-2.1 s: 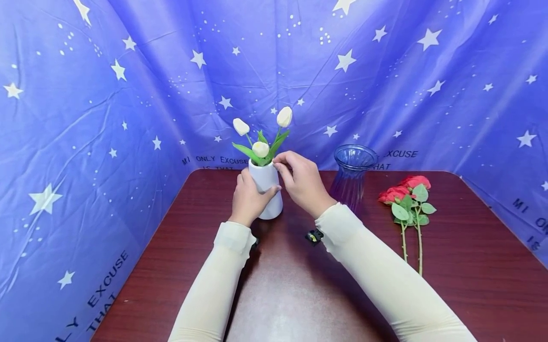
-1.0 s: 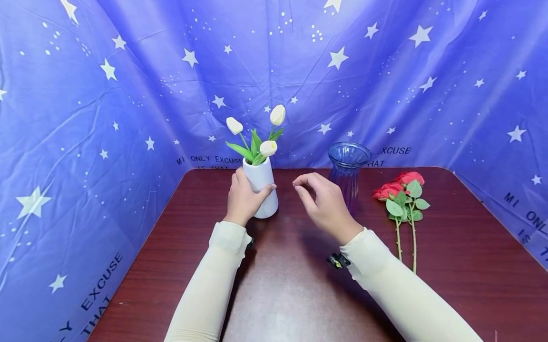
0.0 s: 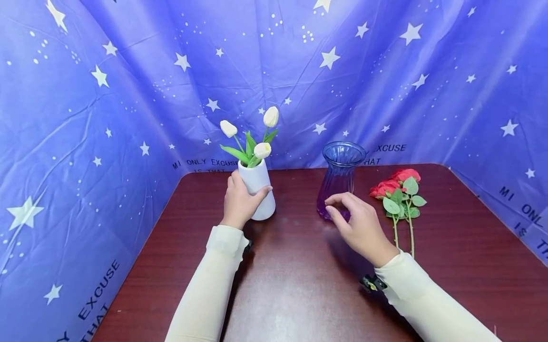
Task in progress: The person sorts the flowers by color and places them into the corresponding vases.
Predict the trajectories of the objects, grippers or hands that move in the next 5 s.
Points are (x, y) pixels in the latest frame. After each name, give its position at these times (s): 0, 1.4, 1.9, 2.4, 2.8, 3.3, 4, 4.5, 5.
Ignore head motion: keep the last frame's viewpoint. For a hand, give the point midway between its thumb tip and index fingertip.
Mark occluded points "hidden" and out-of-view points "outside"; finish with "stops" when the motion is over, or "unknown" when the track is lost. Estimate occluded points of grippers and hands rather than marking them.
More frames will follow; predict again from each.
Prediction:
left hand: (263, 179) (262, 178) (263, 181) (264, 194) (271, 202) (319, 182) (346, 163) (344, 166) (339, 152)
right hand: (336, 207) (405, 208) (413, 213) (418, 218) (418, 220) (418, 219) (419, 222) stops

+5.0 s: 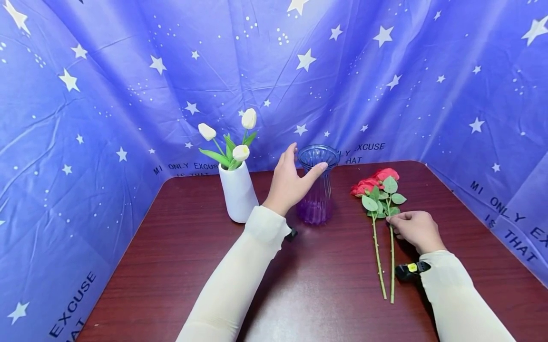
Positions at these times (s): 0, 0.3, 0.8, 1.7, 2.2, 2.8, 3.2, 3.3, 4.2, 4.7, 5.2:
red rose with leafy stem: (390, 207) (391, 206) (395, 203) (400, 195) (401, 188) (403, 174) (403, 162) (403, 160) (412, 139) (436, 128) (457, 128)
left hand: (317, 152) (320, 150) (321, 152) (322, 177) (322, 179) (321, 181) stops
right hand: (396, 221) (398, 219) (402, 216) (407, 208) (409, 201) (411, 188) (411, 176) (409, 174) (411, 156) (432, 142) (453, 135)

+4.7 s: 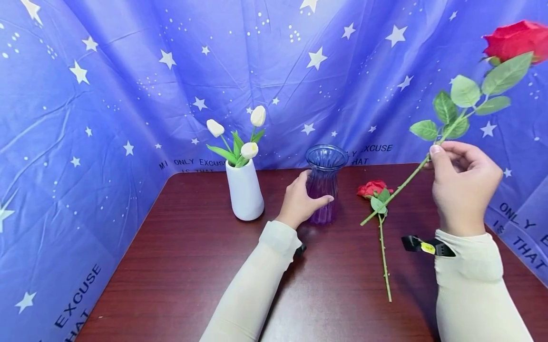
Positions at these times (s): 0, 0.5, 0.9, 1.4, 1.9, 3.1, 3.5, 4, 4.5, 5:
red rose with leafy stem: (450, 130) (473, 131) (481, 135) (486, 135) (471, 136) (431, 131) (410, 123) (400, 124) (384, 124) (370, 128)
right hand: (445, 145) (468, 138) (481, 137) (489, 137) (466, 140) (417, 139) (397, 134) (385, 137) (371, 144) (361, 147)

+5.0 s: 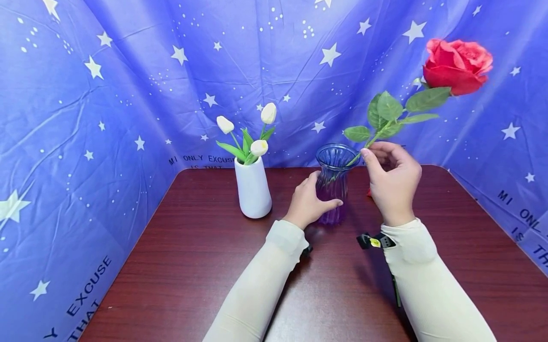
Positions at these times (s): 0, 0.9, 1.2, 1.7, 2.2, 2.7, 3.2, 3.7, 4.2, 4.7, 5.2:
red rose with leafy stem: (384, 127) (357, 128) stops
right hand: (374, 147) (360, 147) (359, 147) (359, 147) (358, 147) (363, 149) (379, 151) (388, 160) (393, 176) (398, 192) (401, 201)

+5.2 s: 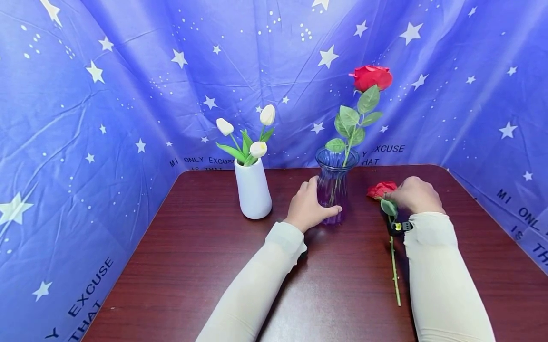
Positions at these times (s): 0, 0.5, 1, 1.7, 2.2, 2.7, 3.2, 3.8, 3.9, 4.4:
red rose with few leaves: (390, 220) (390, 220) (391, 220) (392, 221) (391, 220) (391, 219) (393, 219) (400, 218) (401, 216) (399, 203)
right hand: (400, 201) (401, 206) (401, 208) (403, 211) (407, 207) (407, 206) (403, 209) (409, 204) (409, 202) (406, 185)

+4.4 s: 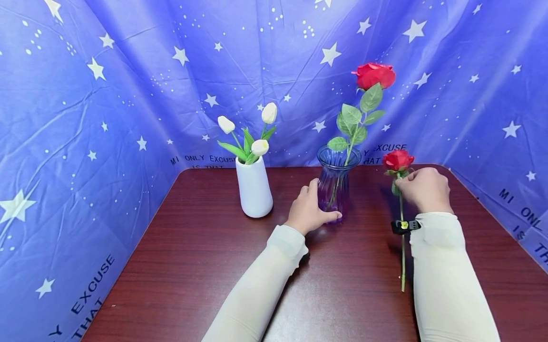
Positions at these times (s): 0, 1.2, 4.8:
red rose with few leaves: (401, 202) (410, 168) hidden
right hand: (408, 184) (425, 148) unknown

